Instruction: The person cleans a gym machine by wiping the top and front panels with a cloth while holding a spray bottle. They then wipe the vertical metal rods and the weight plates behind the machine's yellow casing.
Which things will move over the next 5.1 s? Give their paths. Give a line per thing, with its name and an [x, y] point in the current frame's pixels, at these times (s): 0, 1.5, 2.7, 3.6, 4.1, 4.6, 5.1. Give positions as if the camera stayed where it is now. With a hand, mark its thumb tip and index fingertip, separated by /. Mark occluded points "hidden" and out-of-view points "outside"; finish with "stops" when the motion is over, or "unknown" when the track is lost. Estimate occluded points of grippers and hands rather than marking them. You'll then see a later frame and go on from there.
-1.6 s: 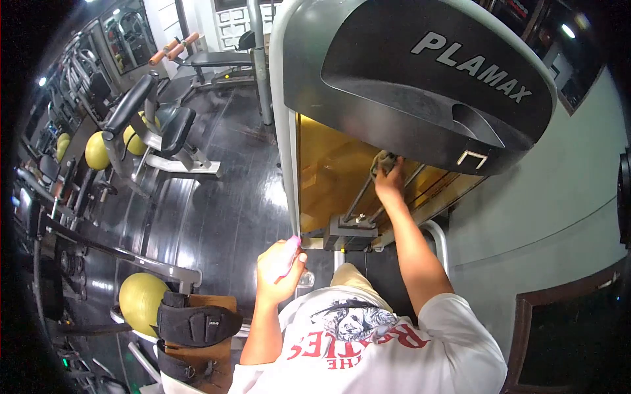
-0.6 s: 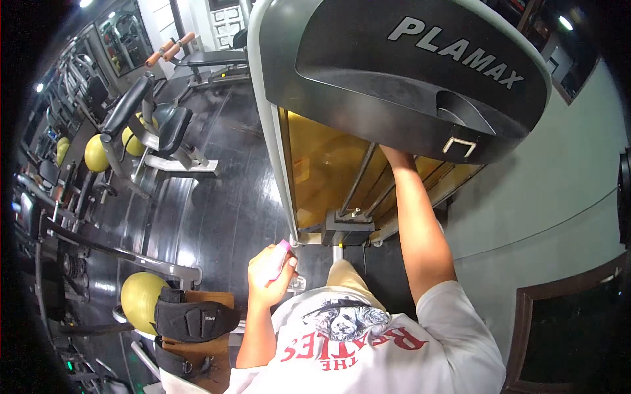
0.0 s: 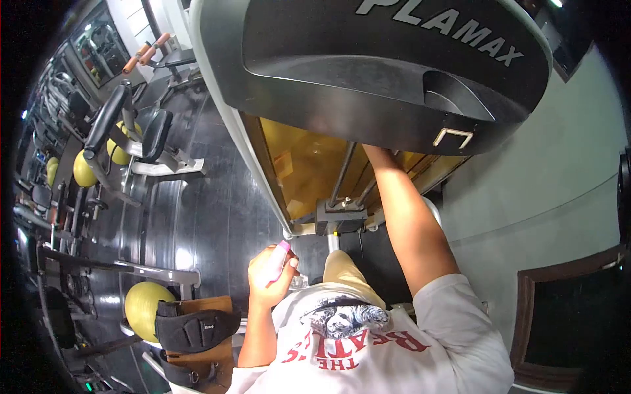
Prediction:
spray bottle with pink nozzle: [279, 262] [293, 239] [291, 231] [287, 236] [291, 240] [289, 243] [285, 238]
left hand: [294, 260]/[291, 260] [315, 238]/[312, 226] [311, 232]/[307, 229] [305, 234]/[302, 224] [310, 237]/[306, 228] [307, 240]/[303, 236] [300, 235]/[298, 235]
right hand: [352, 105]/[368, 92] [344, 122]/[354, 112] [342, 135]/[349, 128] [342, 140]/[347, 132] [338, 147]/[347, 140] [336, 153]/[348, 148] [334, 163]/[344, 161]

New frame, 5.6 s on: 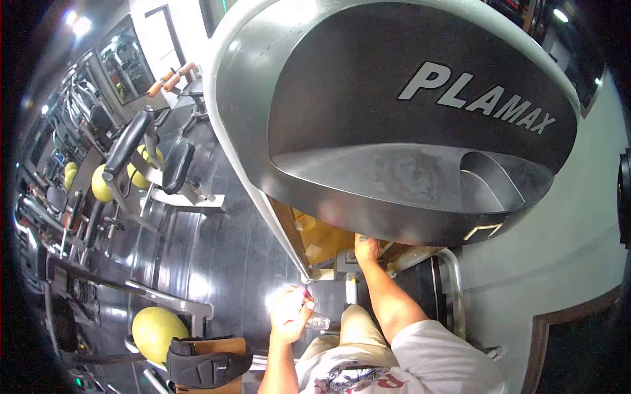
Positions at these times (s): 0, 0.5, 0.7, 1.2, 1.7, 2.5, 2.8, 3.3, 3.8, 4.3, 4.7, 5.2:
spray bottle with pink nozzle: [296, 306] [296, 310] [294, 313] [302, 316] [311, 316] [319, 320] [302, 315] [310, 295] [298, 293] [299, 297] [304, 301] [306, 304]
grey-beige cleaning cloth: [364, 238] [365, 266] [365, 277] [365, 304] [378, 273] [383, 218] [370, 201] [364, 211] [363, 217] stops
left hand: [313, 304]/[310, 305] [308, 306]/[305, 307] [307, 311]/[305, 311] [315, 313]/[312, 313] [325, 317]/[323, 307] [331, 320]/[326, 312] [314, 313]/[309, 305] [322, 294]/[319, 286] [311, 293]/[307, 290] [311, 296]/[307, 295] [317, 300]/[313, 293] [318, 303]/[314, 292]
right hand: [357, 230]/[366, 226] [357, 239]/[364, 236] [354, 245]/[361, 244] [375, 278]/[356, 293] [392, 258]/[375, 254] [373, 217]/[406, 204] [367, 196]/[395, 186] [368, 189]/[388, 183] [372, 190]/[376, 181] [371, 186]/[378, 176] [372, 190]/[377, 181] [370, 195]/[370, 197]

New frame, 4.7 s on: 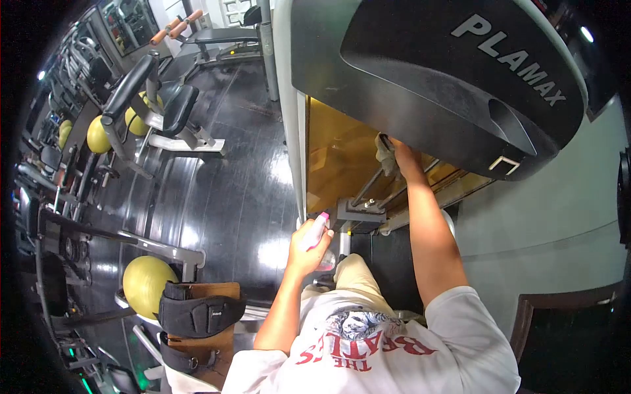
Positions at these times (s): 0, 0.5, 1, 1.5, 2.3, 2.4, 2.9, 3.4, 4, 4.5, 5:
spray bottle with pink nozzle: [317, 233] [318, 237] [324, 235] [322, 233] [316, 234] [315, 233] [314, 233] [305, 232] [302, 235] [319, 229] [324, 234]
grey-beige cleaning cloth: [385, 155] [383, 155] [383, 157] [380, 158] [380, 158] [377, 159] [373, 164] [372, 166] [369, 171] [367, 178] [364, 184]
left hand: [329, 233]/[326, 224] [330, 236]/[327, 224] [337, 233]/[333, 228] [334, 233]/[331, 222] [328, 232]/[324, 231] [327, 232]/[323, 231] [325, 231]/[321, 233] [317, 230]/[313, 232] [314, 234]/[309, 234] [331, 229]/[329, 228] [334, 234]/[332, 234]
right hand: [391, 131]/[396, 124] [388, 136]/[387, 138] [388, 137]/[384, 142] [387, 141]/[387, 140] [378, 148]/[394, 139] [378, 149]/[395, 141] [370, 157]/[387, 151] [366, 162]/[380, 158] [362, 168]/[370, 166] [359, 177]/[368, 173] [357, 181]/[366, 177]

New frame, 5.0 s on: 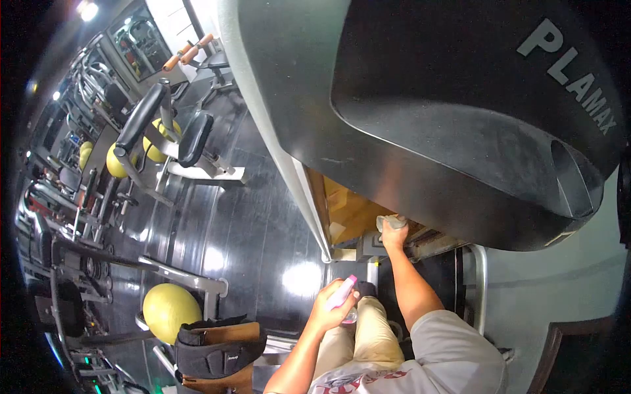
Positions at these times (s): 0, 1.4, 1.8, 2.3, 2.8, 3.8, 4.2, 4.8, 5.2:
spray bottle with pink nozzle: [343, 294] [364, 323] [426, 313] [448, 301] [409, 369] [362, 359] [372, 351] [364, 351] [373, 348]
grey-beige cleaning cloth: [390, 223] [445, 247] [492, 234] [479, 243] [486, 192] [480, 208] [479, 206] [477, 207] [473, 208]
left hand: [355, 294]/[352, 294] [379, 326]/[381, 316] [443, 318]/[435, 310] [465, 302]/[449, 304] [439, 367]/[452, 362] [400, 359]/[399, 354] [405, 348]/[403, 345] [397, 348]/[396, 343] [405, 345]/[405, 341]
right hand: [382, 219]/[393, 215] [443, 249]/[454, 240] [509, 231]/[503, 220] [489, 238]/[490, 228] [490, 159]/[491, 147] [494, 152]/[510, 135] [493, 153]/[507, 136] [487, 160]/[502, 143] [481, 165]/[495, 148]

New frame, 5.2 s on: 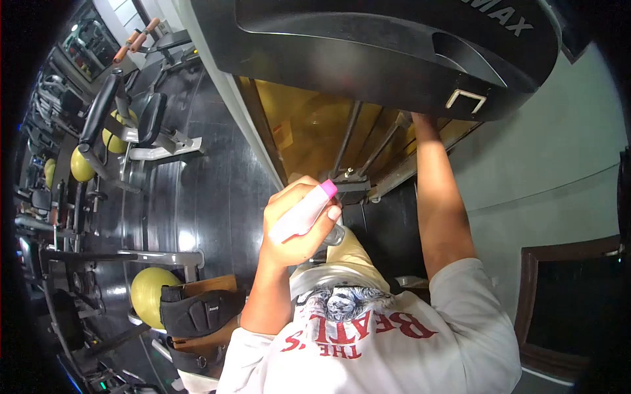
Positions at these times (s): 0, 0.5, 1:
spray bottle with pink nozzle: [306, 214] [320, 210] [328, 205]
left hand: [337, 210]/[334, 202] [351, 207]/[349, 197] [357, 203]/[356, 194]
right hand: [404, 81]/[416, 66] [401, 86]/[413, 72] [399, 93]/[409, 80]

